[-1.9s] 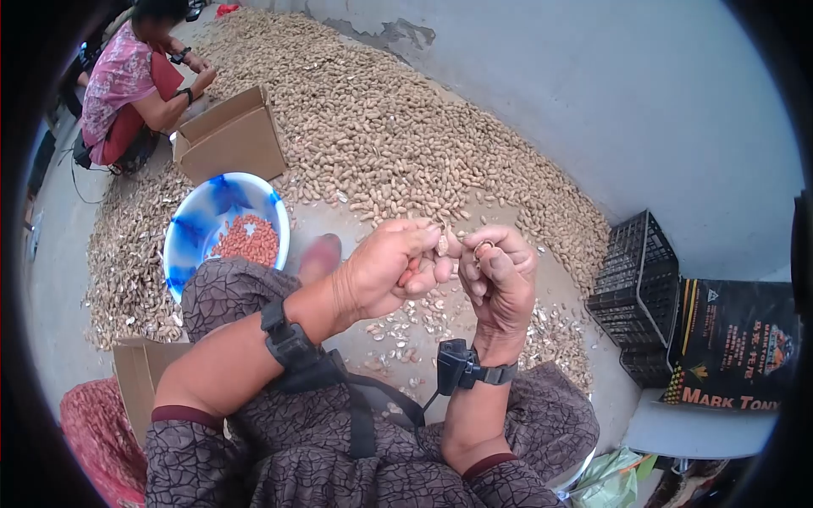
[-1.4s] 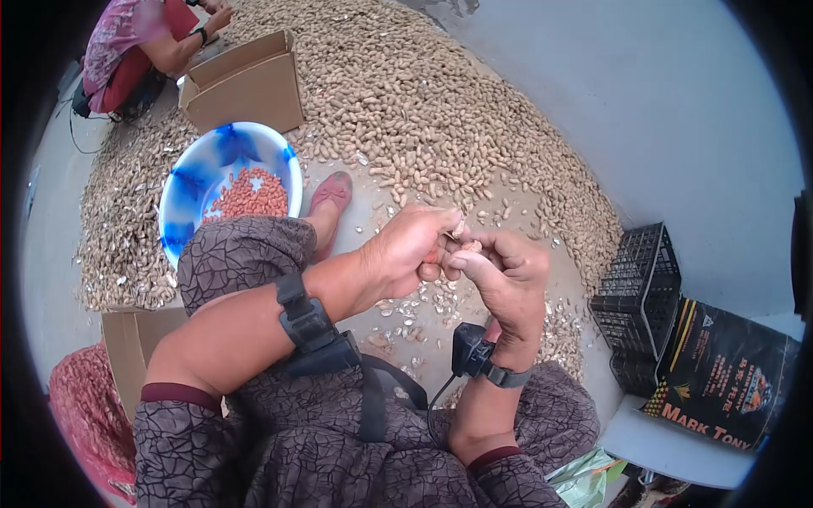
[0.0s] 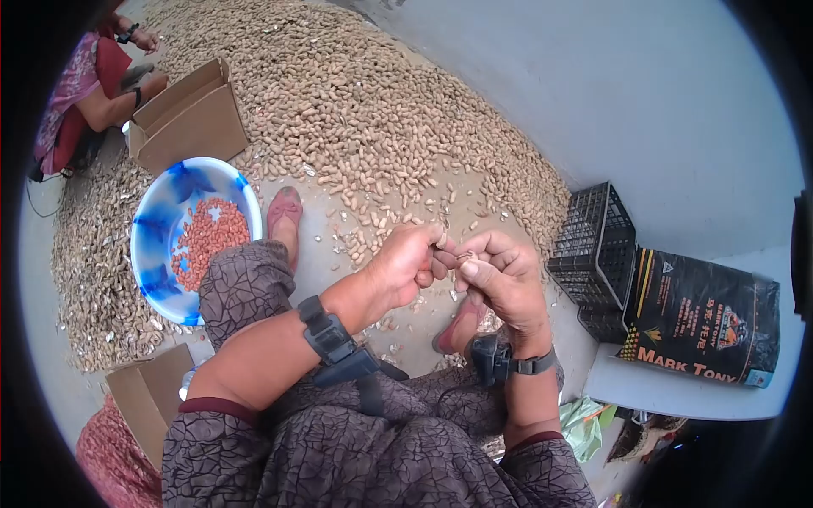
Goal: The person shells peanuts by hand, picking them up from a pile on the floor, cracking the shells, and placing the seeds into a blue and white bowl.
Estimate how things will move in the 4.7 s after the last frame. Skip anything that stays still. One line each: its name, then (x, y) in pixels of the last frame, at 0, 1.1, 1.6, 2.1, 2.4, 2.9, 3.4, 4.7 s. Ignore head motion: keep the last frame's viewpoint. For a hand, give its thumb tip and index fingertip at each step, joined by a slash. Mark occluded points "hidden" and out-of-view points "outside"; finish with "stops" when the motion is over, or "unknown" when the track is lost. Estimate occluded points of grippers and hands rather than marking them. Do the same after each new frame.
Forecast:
peanut pod: hidden (524, 246) (535, 233) (501, 241) (507, 249) (507, 241) (521, 253) (518, 255)
left hand: (440, 229)/(451, 247) (524, 241)/(525, 258) (538, 240)/(535, 250) (497, 248)/(485, 251) (502, 258)/(492, 257) (508, 255)/(513, 257) (517, 260)/(513, 261) (519, 252)/(513, 256)
right hand: (466, 262)/(457, 251) (533, 250)/(521, 238) (552, 232)/(534, 226) (519, 245)/(513, 244) (522, 255)/(520, 254) (565, 250)/(563, 248) (532, 252)/(523, 254) (527, 257)/(526, 261)

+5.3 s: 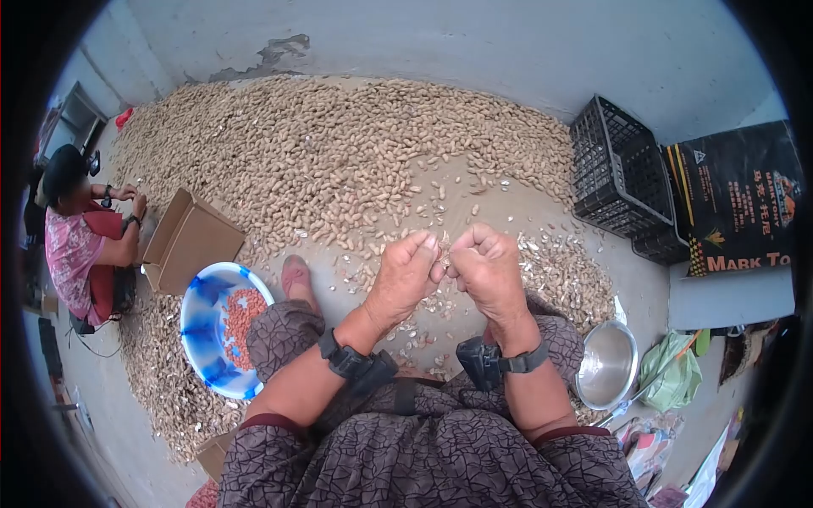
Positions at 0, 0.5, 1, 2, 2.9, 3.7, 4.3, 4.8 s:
peanut pod: hidden hidden hidden hidden (457, 258) (447, 236) (435, 239) (424, 242)
left hand: (435, 242)/(441, 256) (448, 242)/(455, 255) (449, 248)/(457, 249) (446, 260)/(461, 255) (449, 247)/(459, 251) (416, 225)/(436, 230) (182, 244)/(196, 246) (264, 214)/(288, 201)
right hand: (455, 252)/(454, 253) (461, 238)/(458, 243) (464, 237)/(458, 243) (455, 244)/(453, 247) (465, 211)/(442, 235) (452, 230)/(452, 233) unknown

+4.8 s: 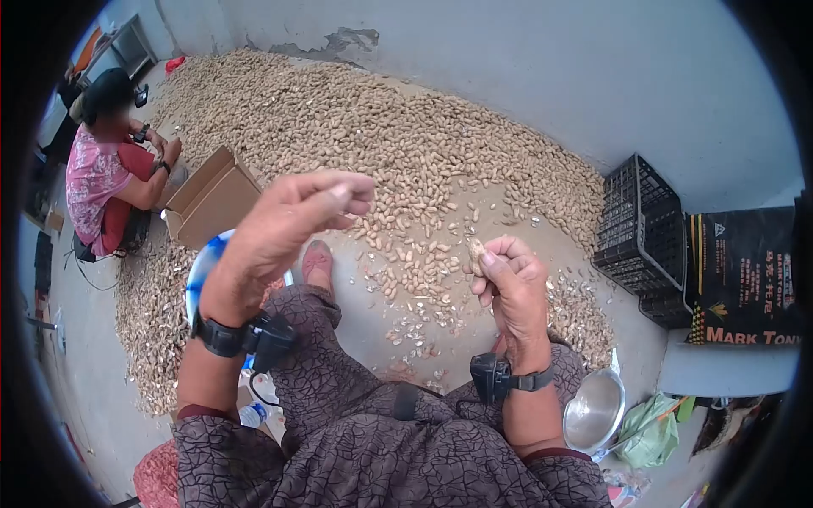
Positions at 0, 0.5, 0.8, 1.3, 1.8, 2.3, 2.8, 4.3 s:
peanut pod: (476, 255) (490, 252) (503, 258) (503, 260) (494, 260) (481, 243) (468, 246) (468, 253)
left hand: (347, 190)/(365, 185) (492, 255)/(503, 251) (499, 264)/(515, 253) (496, 282)/(512, 257) (490, 286)/(501, 266) (476, 255)/(489, 237) (464, 254)/(474, 238) (466, 240)/(469, 250)
right hand: (487, 253)/(484, 251) (498, 254)/(502, 256) (495, 261)/(501, 238) (491, 263)/(484, 243) (488, 259)/(478, 250) (493, 245)/(481, 246) (478, 244)/(474, 254) (470, 261)/(471, 262)

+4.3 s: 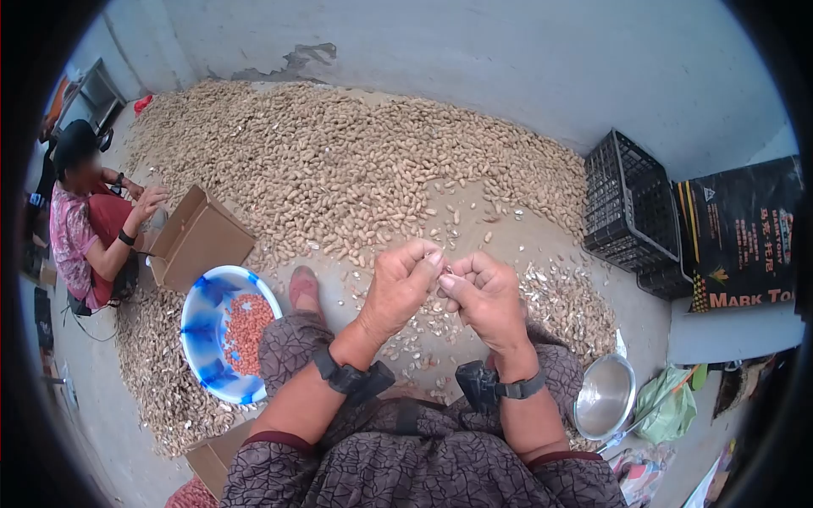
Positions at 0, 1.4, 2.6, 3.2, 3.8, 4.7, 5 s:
peanut pod: (442, 269) (458, 263) hidden hidden hidden hidden hidden
peanut pod: hidden hidden (484, 268) (452, 279) (459, 284) (452, 280) (443, 295)
left hand: (438, 256)/(443, 265) (446, 264)/(459, 262) (465, 289)/(469, 296) (447, 268)/(454, 275) (453, 272)/(455, 281) (450, 280)/(461, 272) (438, 305)/(455, 299)
right hand: (444, 277)/(446, 278) (467, 271)/(465, 271) (495, 267)/(484, 261) (454, 284)/(457, 276) (456, 292)/(461, 289) (464, 279)/(455, 274) (458, 288)/(455, 293)

